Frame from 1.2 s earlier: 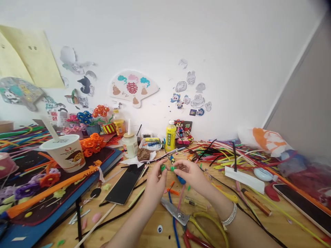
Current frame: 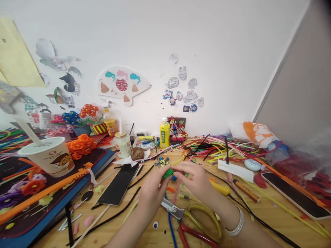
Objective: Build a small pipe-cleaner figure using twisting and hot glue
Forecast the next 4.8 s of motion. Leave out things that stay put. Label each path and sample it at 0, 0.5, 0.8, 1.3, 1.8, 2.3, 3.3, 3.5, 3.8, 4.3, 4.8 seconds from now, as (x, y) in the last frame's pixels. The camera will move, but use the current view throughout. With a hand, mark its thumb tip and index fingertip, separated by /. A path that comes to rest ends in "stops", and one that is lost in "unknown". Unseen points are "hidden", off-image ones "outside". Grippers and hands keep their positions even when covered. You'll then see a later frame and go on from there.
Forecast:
green pipe-cleaner piece: (165, 175) (166, 175) (166, 176) (170, 175) (174, 179) (175, 178) (177, 181) (178, 181) (178, 182) (182, 184) (182, 184)
green pipe-cleaner piece: (170, 172) (170, 172) (171, 172) (175, 174) (178, 178) (178, 177) (179, 180) (180, 181) (180, 182) (184, 184) (184, 183)
left hand: (169, 176)/(171, 168) (168, 176)/(172, 168) (168, 177)/(173, 168) (172, 178)/(176, 170) (177, 181)/(181, 176) (176, 180)/(181, 180) (181, 182)/(184, 182) (179, 184)/(183, 184) (177, 185)/(182, 186) (180, 188)/(185, 185) (180, 187)/(184, 184)
right hand: (174, 173)/(169, 170) (175, 174)/(169, 171) (176, 174)/(168, 171) (181, 181)/(178, 181) (185, 183)/(177, 171) (182, 187)/(176, 171) (181, 193)/(177, 172) (181, 193)/(177, 172) (182, 193)/(177, 172) (189, 185)/(183, 182) (189, 185)/(181, 182)

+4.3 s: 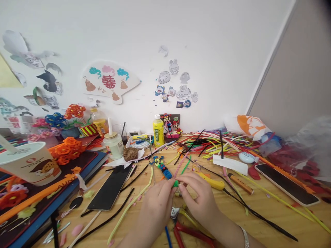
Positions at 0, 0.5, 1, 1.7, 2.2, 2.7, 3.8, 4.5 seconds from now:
left hand: (173, 188)/(178, 184) (173, 188)/(178, 183) (173, 187)/(178, 181) (173, 187)/(179, 182) (175, 184)/(178, 193) (176, 184)/(178, 192) (176, 183)/(180, 188) (175, 187)/(181, 185)

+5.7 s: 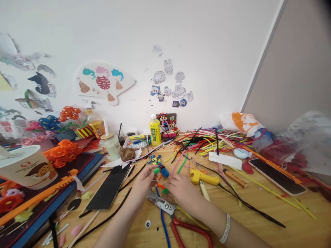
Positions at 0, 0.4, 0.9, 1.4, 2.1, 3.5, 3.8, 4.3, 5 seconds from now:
green pipe-cleaner piece: (156, 171) (158, 171) (157, 178) (168, 191) (171, 192) (169, 190) (169, 190) (172, 186) (171, 190)
green pipe-cleaner piece: (165, 192) (166, 186) (170, 182) (173, 190) (174, 189) (172, 191) (171, 190) (175, 188) (174, 190)
left hand: (159, 170)/(159, 168) (159, 169)/(158, 169) (160, 170)/(162, 174) (173, 180)/(171, 185) (175, 183)/(175, 182) (171, 181)/(171, 184) (171, 182)/(171, 182) (173, 184)/(169, 180) (174, 183)/(173, 182)
right hand: (168, 191)/(163, 187) (169, 188)/(164, 185) (173, 177)/(169, 176) (169, 181)/(168, 178) (170, 178)/(171, 180) (172, 180)/(171, 186) (171, 183)/(169, 185) (170, 179)/(170, 179) (169, 180)/(171, 183)

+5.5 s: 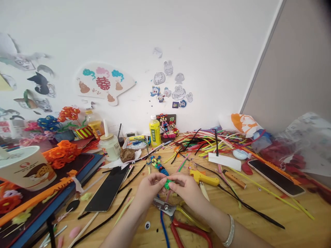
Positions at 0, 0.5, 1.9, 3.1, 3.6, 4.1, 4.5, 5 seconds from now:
green pipe-cleaner piece: (167, 185) (168, 185) (175, 215) (165, 198) (164, 196) (164, 198) (165, 198) (167, 199)
green pipe-cleaner piece: (169, 184) (171, 185) (176, 217) (167, 202) (165, 199) (165, 199) (166, 200) (168, 201)
pale yellow pipe cleaner: (127, 205) (127, 205) (127, 205) (148, 171) (148, 168) (150, 166) (159, 167) (151, 175)
left hand: (170, 178)/(168, 180) (172, 177)/(174, 181) (184, 203)/(186, 199) (166, 175)/(169, 193) (166, 172)/(169, 193) (168, 175)/(169, 193) (171, 178)/(171, 195) (171, 177)/(171, 195)
right hand: (167, 184)/(164, 180) (170, 189)/(164, 177) (147, 175)/(147, 178) (178, 185)/(177, 187) (173, 191)/(176, 191) (172, 190)/(175, 191) (170, 193)/(178, 196) (172, 185)/(176, 192)

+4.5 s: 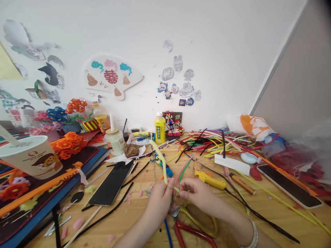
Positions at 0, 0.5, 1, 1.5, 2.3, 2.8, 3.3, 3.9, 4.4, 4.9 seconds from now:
green pipe-cleaner piece: (170, 198) (172, 199) (171, 200) (169, 200) (169, 203) (169, 205) (171, 205) hidden hidden (171, 204)
green pipe-cleaner piece: (171, 200) (173, 201) (172, 204) (171, 203) (171, 206) (170, 208) (171, 207) hidden hidden (171, 207)
pale yellow pipe cleaner: (164, 165) (156, 173) (159, 172) (160, 171) (162, 168) (164, 163) (165, 162) (170, 161) (175, 160) (162, 164)
left hand: (177, 177)/(175, 195) (177, 177)/(175, 195) (175, 176)/(176, 195) (175, 175)/(174, 193) (178, 179)/(177, 199) (179, 179)/(176, 200) (179, 179)/(176, 199) (182, 181)/(177, 201) (183, 184)/(178, 205) (181, 181)/(178, 202)
right hand: (175, 193)/(183, 196) (177, 184)/(181, 192) (181, 183)/(184, 194) (180, 191)/(179, 196) (183, 189)/(181, 194) (180, 194)/(178, 203) (179, 188)/(179, 200) (176, 191)/(181, 199) (175, 195)/(183, 203) (178, 190)/(185, 200)

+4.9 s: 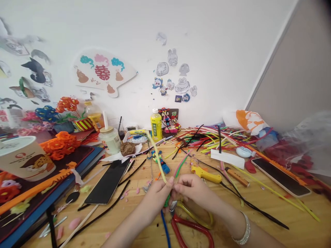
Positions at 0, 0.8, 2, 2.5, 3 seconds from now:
green pipe-cleaner piece: (167, 200) hidden (159, 192) (161, 192) (163, 194)
green pipe-cleaner piece: (167, 203) hidden (159, 194) (162, 194) (163, 197)
left hand: (177, 177)/(174, 197) (170, 171)/(167, 183) (167, 169)/(164, 184) (168, 170)/(166, 187) (170, 172)/(169, 187)
right hand: (173, 186)/(181, 196) (175, 187)/(177, 193) (180, 175)/(176, 176) (183, 174)/(185, 189) (185, 174)/(185, 190)

